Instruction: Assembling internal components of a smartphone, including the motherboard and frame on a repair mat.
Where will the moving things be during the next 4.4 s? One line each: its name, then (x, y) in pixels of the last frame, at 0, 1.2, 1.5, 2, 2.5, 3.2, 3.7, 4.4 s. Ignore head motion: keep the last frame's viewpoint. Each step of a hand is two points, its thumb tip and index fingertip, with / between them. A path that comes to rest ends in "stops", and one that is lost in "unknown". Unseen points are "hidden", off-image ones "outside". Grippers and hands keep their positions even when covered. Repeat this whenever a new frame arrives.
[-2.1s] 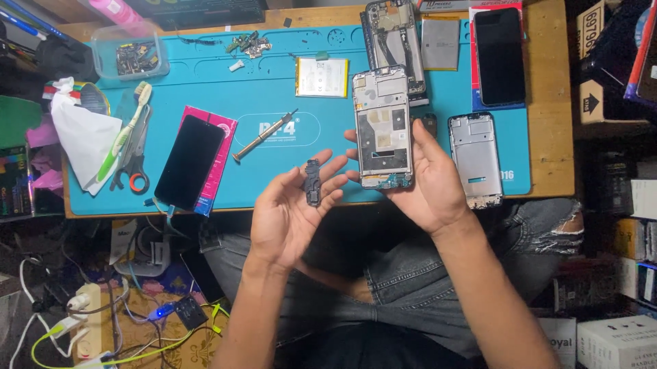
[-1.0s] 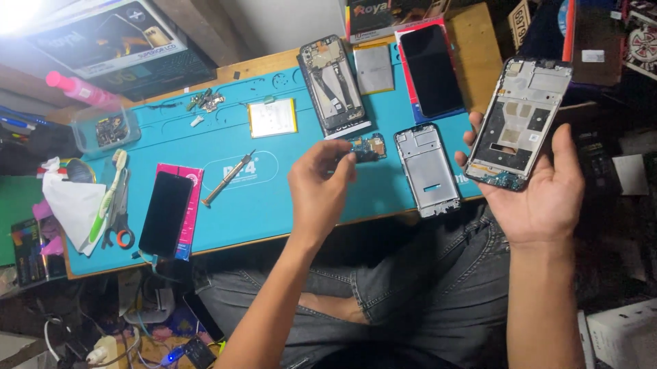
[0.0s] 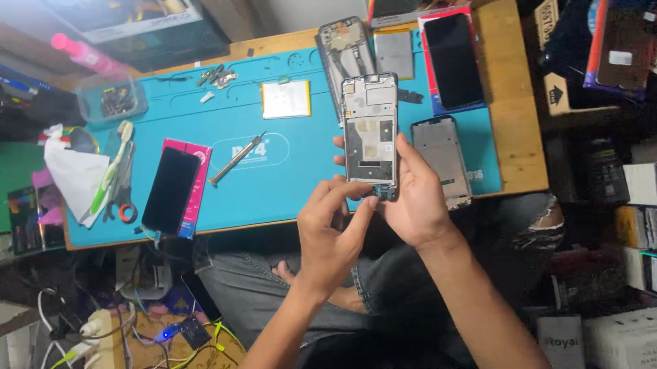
worn phone midframe with black patches: (371, 136) (493, 113) (535, 125) (443, 132) (302, 150) (290, 155) (283, 156) (262, 161)
clean silver phone midframe: (443, 161) (443, 161) (443, 161) (443, 161) (443, 161) (443, 161) (439, 165) (316, 149)
small blue charging circuit board: (382, 192) (359, 169) (407, 111) stops
left hand: (371, 198)/(370, 188) (347, 174)/(346, 169) (397, 112)/(400, 108) (364, 140)/(368, 144) (288, 175)/(286, 157) (278, 176)/(276, 158) (268, 179)/(271, 161) (247, 185)/(250, 166)
right hand: (401, 135)/(355, 122) (522, 119)/(482, 89) (571, 132)/(523, 101) (471, 136)/(423, 115) (326, 149)/(309, 140) (420, 178)/(459, 144) (423, 185)/(465, 151) (331, 131)/(298, 137)

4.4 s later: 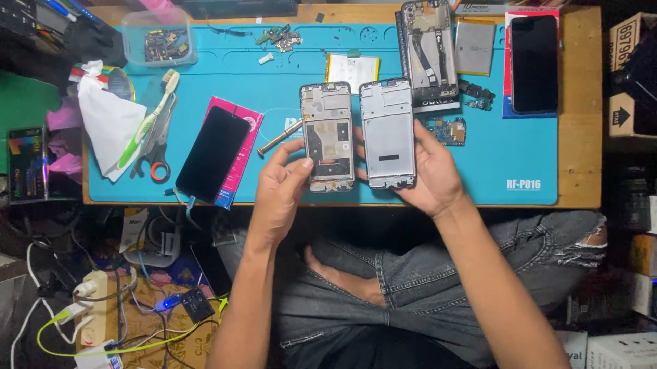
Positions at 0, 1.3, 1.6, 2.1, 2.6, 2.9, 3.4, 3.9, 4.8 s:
right hand: (412, 116)/(372, 118) (414, 122)/(378, 117) (414, 121)/(378, 115) (412, 122)/(377, 115) (415, 124)/(382, 117) (417, 126)/(383, 119) stops

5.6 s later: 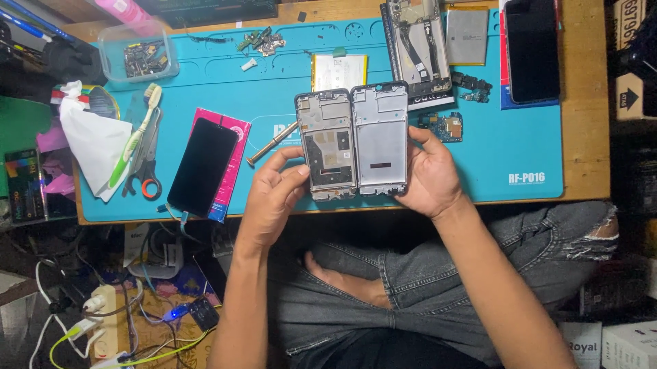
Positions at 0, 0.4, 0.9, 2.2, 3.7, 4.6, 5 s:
worn phone midframe with black patches: (326, 145) (327, 145) (327, 145) (327, 144) (326, 144) (405, 160) (375, 158)
clean silver phone midframe: (380, 138) (381, 139) (381, 139) (380, 139) (379, 138) (613, 174) (644, 183)
left hand: (309, 169)/(311, 151) (309, 170)/(312, 150) (310, 169)/(313, 150) (308, 171)/(311, 152) (307, 168)/(311, 151) (390, 177)/(392, 163) (368, 176)/(366, 159)
right hand: (411, 128)/(376, 124) (412, 129)/(377, 124) (411, 129)/(376, 124) (409, 129)/(376, 125) (408, 126)/(372, 120) outside/(593, 135) outside/(618, 142)

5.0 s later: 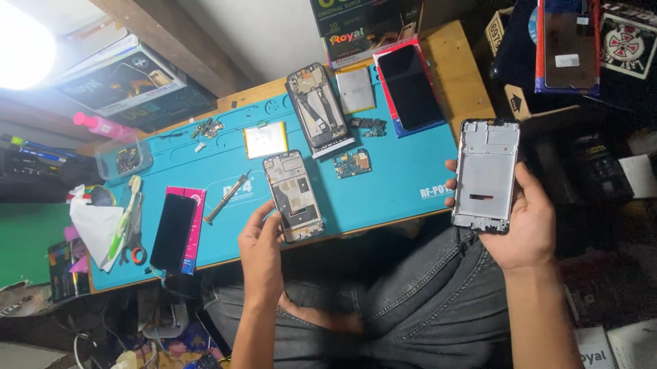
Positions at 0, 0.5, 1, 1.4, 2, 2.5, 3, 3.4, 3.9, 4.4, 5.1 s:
clean silver phone midframe: (486, 175) (464, 176) (435, 171) (413, 176) (391, 186) (370, 203) (395, 193) (411, 187) (420, 190) stops
left hand: (277, 212)/(282, 199) (272, 217)/(277, 203) (274, 222)/(272, 207) (264, 226)/(263, 212) (265, 228)/(267, 224) (306, 234)/(312, 232) (343, 230)/(349, 217) (349, 235)/(352, 227) (351, 244)/(354, 233) (356, 245)/(358, 237) (343, 255)/(347, 244)
right hand: (518, 162)/(470, 145) (491, 161)/(444, 148) (448, 163)/(410, 146) (419, 164)/(389, 150) (395, 168)/(360, 161) (375, 188)/(347, 188) (397, 191)/(404, 164) (421, 181)/(430, 155) (559, 68)/(584, 55) (548, 63)/(611, 36) (571, 68)/(592, 44)

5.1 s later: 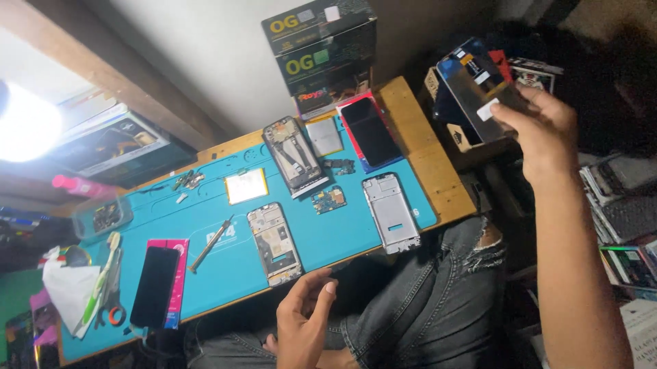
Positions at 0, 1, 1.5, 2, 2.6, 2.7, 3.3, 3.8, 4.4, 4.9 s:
replacement LCD panel with orange flex cable: (483, 90) outside outside outside outside outside outside outside outside outside
strip of blue tape: (460, 54) outside outside outside outside outside outside outside outside outside
left hand: (330, 282)/(332, 272) outside outside outside outside outside outside outside outside outside
right hand: (492, 108)/(503, 89) outside outside outside outside/(203, 363) outside/(202, 360) outside/(195, 364) outside/(195, 362) outside/(191, 362) (198, 365)/(189, 360)

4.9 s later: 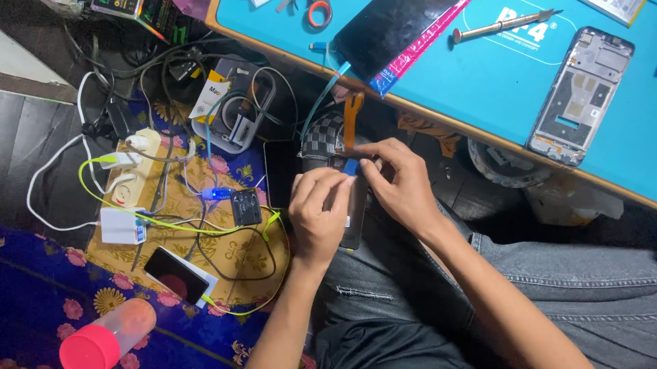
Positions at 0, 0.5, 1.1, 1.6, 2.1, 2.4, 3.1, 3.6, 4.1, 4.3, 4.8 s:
replacement LCD panel with orange flex cable: (351, 207) (365, 193) (358, 205) (353, 210) (350, 214) (348, 213) (350, 210) (349, 210) (352, 210) (352, 210) (362, 215)
strip of blue tape: (351, 167) (395, 197) hidden hidden hidden hidden hidden hidden hidden hidden hidden
left hand: (350, 177)/(349, 177) (399, 201)/(396, 202) (338, 196)/(334, 184) (339, 210)/(327, 197) (319, 187)/(312, 174) (319, 171)/(323, 167) (322, 166)/(323, 170) (323, 165)/(323, 160) (331, 163)/(337, 164) (338, 161)/(345, 159) (388, 178)/(389, 165)
right hand: (366, 160)/(356, 146) (401, 198)/(395, 188) (508, 167)/(519, 152) (468, 175)/(469, 166) (340, 171)/(342, 148) (330, 171)/(337, 163) (331, 170)/(337, 164) (337, 168)/(335, 164) (345, 167)/(336, 163) (348, 170)/(335, 161) (395, 183)/(394, 177)

